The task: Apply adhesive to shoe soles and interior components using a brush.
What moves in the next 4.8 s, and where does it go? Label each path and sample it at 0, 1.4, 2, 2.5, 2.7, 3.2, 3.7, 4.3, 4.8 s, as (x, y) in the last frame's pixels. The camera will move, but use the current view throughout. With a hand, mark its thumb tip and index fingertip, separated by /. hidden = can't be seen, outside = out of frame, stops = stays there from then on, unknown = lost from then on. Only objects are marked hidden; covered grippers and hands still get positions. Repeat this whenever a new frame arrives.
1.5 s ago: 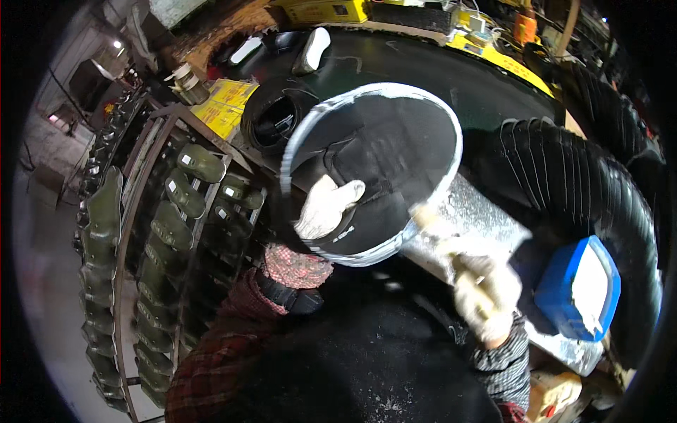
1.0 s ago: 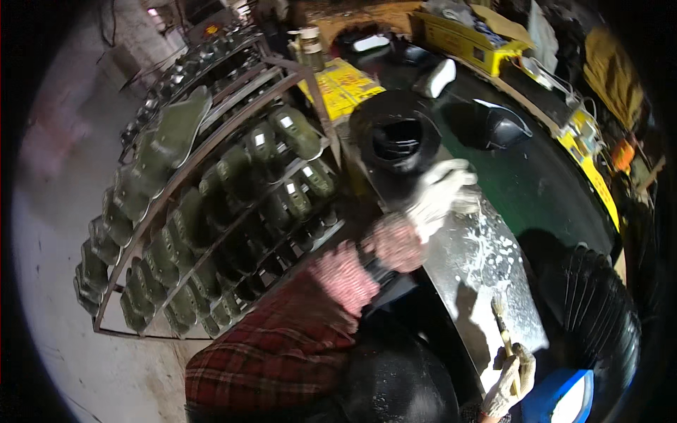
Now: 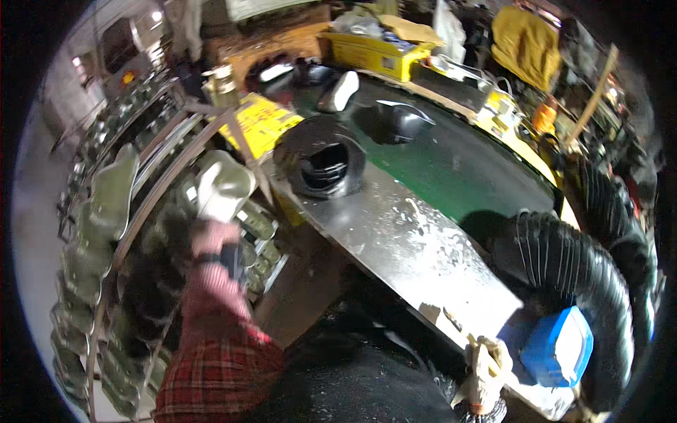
wooden-handled glue brush: (465, 333) (430, 310) (406, 328) (462, 288) (459, 263) (440, 267) (464, 291) (598, 367) (565, 382)
black shoe upper: (320, 159) (320, 159) (320, 159) (320, 159) (320, 159) (320, 159) (320, 159) (273, 118) (419, 270)
green shoe last with white sole: (224, 182) (390, 291) (402, 290) (388, 292) (375, 290) (379, 281) (414, 128) stops
left hand: (208, 172)/(221, 157) (344, 297)/(367, 301) (365, 283)/(387, 297) (352, 293)/(374, 294) (328, 293)/(349, 298) (339, 281)/(363, 285) (369, 187)/(377, 182) (270, 158)/(278, 142) (409, 285)/(412, 275)
right hand: (483, 344)/(481, 344) (477, 305)/(471, 296) (434, 336)/(433, 324) (478, 293)/(474, 286) (468, 285)/(468, 271) (444, 270)/(442, 258) (465, 309)/(469, 296) (599, 384)/(602, 376) (576, 391)/(574, 384)

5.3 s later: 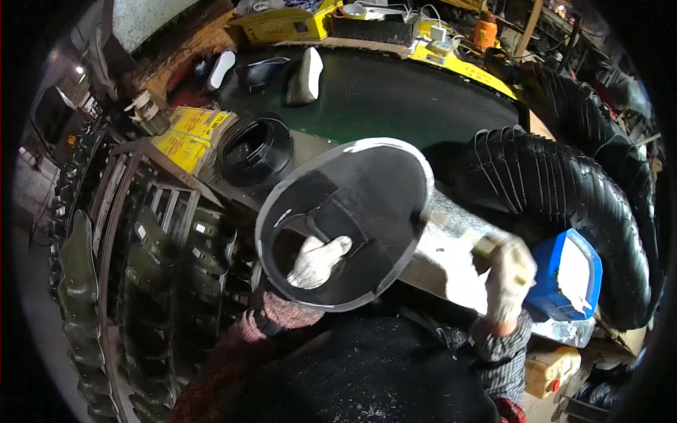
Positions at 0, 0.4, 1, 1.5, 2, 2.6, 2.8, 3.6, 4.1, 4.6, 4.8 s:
wooden-handled glue brush: (471, 238) (326, 302) (522, 256) (472, 215) (480, 253) (422, 275) (456, 285) (599, 309) (408, 204) (373, 297) (355, 282)
black shoe upper: (345, 222) (382, 203) (378, 237) (387, 255) (335, 107) (302, 91) stops
green shoe last with white sole: (151, 235) (151, 235) (151, 235) (151, 235) (151, 235) (140, 250) (151, 245) (351, 265) (334, 266) (343, 262) (333, 261)
left hand: (356, 233)/(358, 235) (369, 220)/(374, 231) (370, 246)/(379, 236) (377, 271)/(384, 248) (354, 138)/(349, 127) (159, 240)/(136, 250) (152, 282)/(158, 264) (288, 284)/(336, 290) (299, 279)/(332, 281) (299, 268)/(335, 271) (295, 257)/(335, 253)
right hand: (497, 243)/(486, 239) (336, 322)/(340, 290) (521, 279)/(521, 265) (481, 231)/(487, 213) (493, 259)/(492, 251) (437, 281)/(438, 272) (468, 295)/(471, 284) (614, 304)/(606, 303) (423, 214)/(419, 210) (387, 287)/(395, 284) (386, 282)/(383, 276)

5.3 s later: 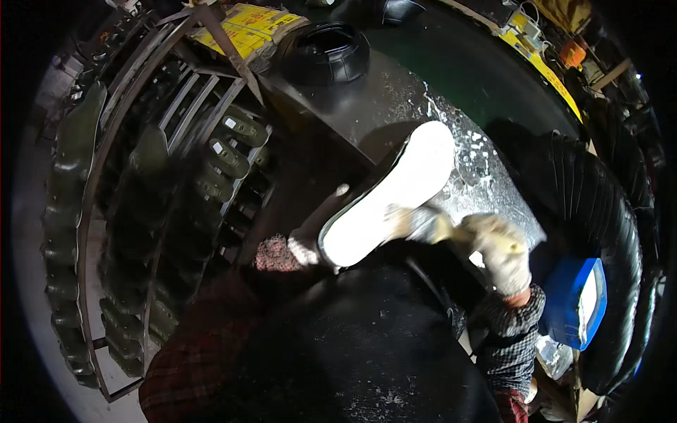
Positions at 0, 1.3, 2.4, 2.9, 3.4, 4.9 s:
wooden-handled glue brush: (444, 229) (582, 275) (516, 235) (434, 271) (570, 236) (471, 239)
black shoe upper: (326, 55) (281, 14) (417, 162) (463, 146) (432, 157) (427, 28)
green shoe last with white sole: (386, 195) (393, 6) stops
green shoe last with white sole: (244, 128) (244, 128) (244, 128) (244, 128) hidden (265, 136)
left hand: (345, 186)/(376, 206) (243, 38)/(270, 28) (411, 174)/(420, 166) (438, 154)/(441, 157) (436, 176)/(444, 154) (275, 147)/(272, 138)
right hand: (484, 242)/(471, 230) (575, 305)/(579, 295) (545, 237)/(536, 228) (466, 274)/(476, 245) (575, 261)/(574, 247) (480, 258)/(486, 251)

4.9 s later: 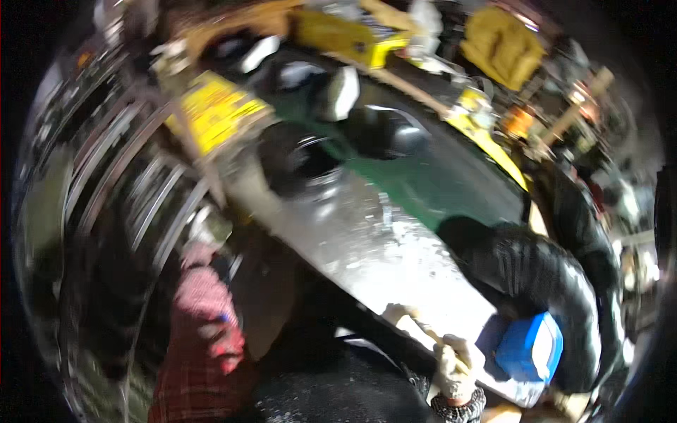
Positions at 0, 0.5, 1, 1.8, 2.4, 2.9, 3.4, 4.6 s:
wooden-handled glue brush: (432, 334) (500, 329) (552, 358) (456, 298) (418, 384) (467, 276) (452, 287) (553, 357)
black shoe upper: (299, 159) (299, 159) (299, 159) (299, 159) (299, 159) (299, 159) (299, 159) (376, 247)
green shoe last with white sole: (212, 227) (258, 310) (387, 317) (369, 307) (369, 293) (354, 302) (357, 292) (352, 98)
left hand: (221, 237)/(217, 226) (206, 349)/(254, 311) (380, 317)/(406, 316) (328, 316)/(353, 325) (336, 304)/(366, 314) (318, 313)/(345, 316) (332, 302)/(358, 306) (376, 274)/(379, 254)
right hand: (442, 348)/(446, 341) (503, 336)/(506, 328) (562, 363)/(557, 363) (487, 301)/(476, 299) (441, 388)/(439, 377) (475, 297)/(474, 285) (455, 299)/(452, 286) (561, 363)/(558, 361)

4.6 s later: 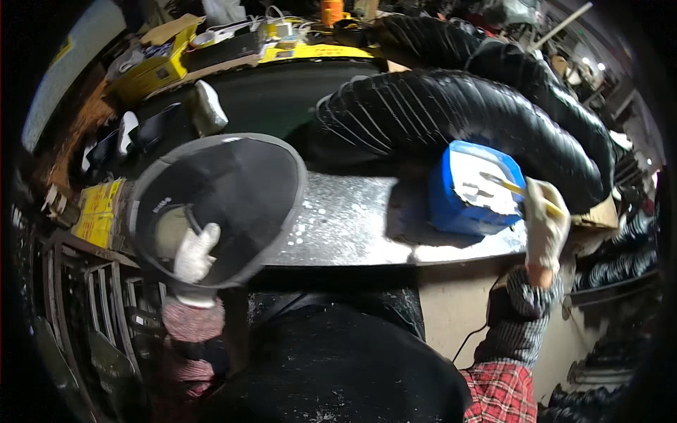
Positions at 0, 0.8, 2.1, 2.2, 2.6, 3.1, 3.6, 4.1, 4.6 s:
wooden-handled glue brush: (518, 190) (374, 226) (377, 232) (375, 229) (349, 232) (327, 244) (444, 158) (540, 201) (276, 187)
black shoe upper: (217, 209) (245, 230) (227, 158) (234, 146) (191, 113) stops
green shoe last with white sole: (151, 317) (151, 317) (151, 317) (151, 317) (151, 317) (163, 310) (165, 297) (262, 262) (252, 272)
left hand: (217, 231)/(219, 213) (254, 253)/(251, 228) (255, 199)/(247, 179) (256, 187)/(248, 169) (194, 262)/(194, 248) (146, 299)/(145, 306) (164, 360)/(192, 301) (226, 279)/(278, 264) (222, 296)/(258, 290)
right hand: (535, 191)/(531, 192) (395, 214)/(387, 215) (394, 235)/(393, 226) (393, 235)/(392, 226) (371, 230)/(368, 223) (350, 243)/(349, 239) (472, 193)/(467, 166) (555, 195)/(547, 203) (283, 194)/(282, 193)

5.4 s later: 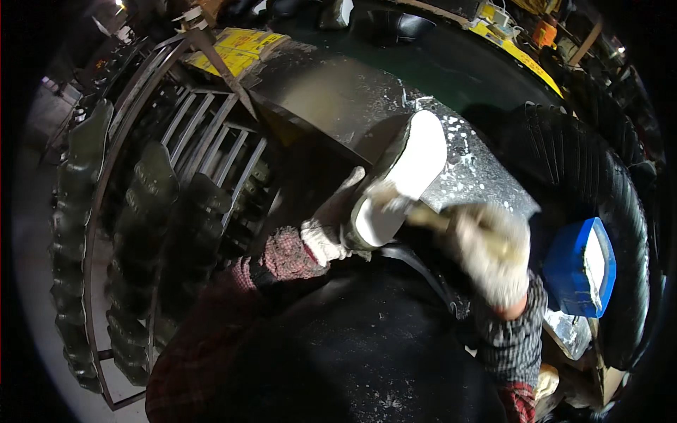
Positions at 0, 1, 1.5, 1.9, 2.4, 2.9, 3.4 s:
wooden-handled glue brush: (428, 219) (468, 182) (553, 275) (610, 305) (621, 305) (597, 319) (500, 122)
black shoe upper: hidden (518, 135) (518, 135) (518, 135) (483, 118) (332, 158) (388, 130)
green shoe last with white sole: (397, 180) (373, 126) (396, 38) stops
left hand: (353, 167)/(392, 182) (351, 107)/(368, 120) (501, 110)/(493, 127) (482, 101)/(478, 111) (436, 72)/(443, 88) (328, 190)/(336, 178) (383, 156)/(392, 135)
right hand: (461, 223)/(457, 219) (472, 214)/(471, 194) (545, 303)/(557, 288) (614, 323)/(618, 313) (624, 317)/(624, 310) (605, 324)/(603, 319) (511, 146)/(509, 134)

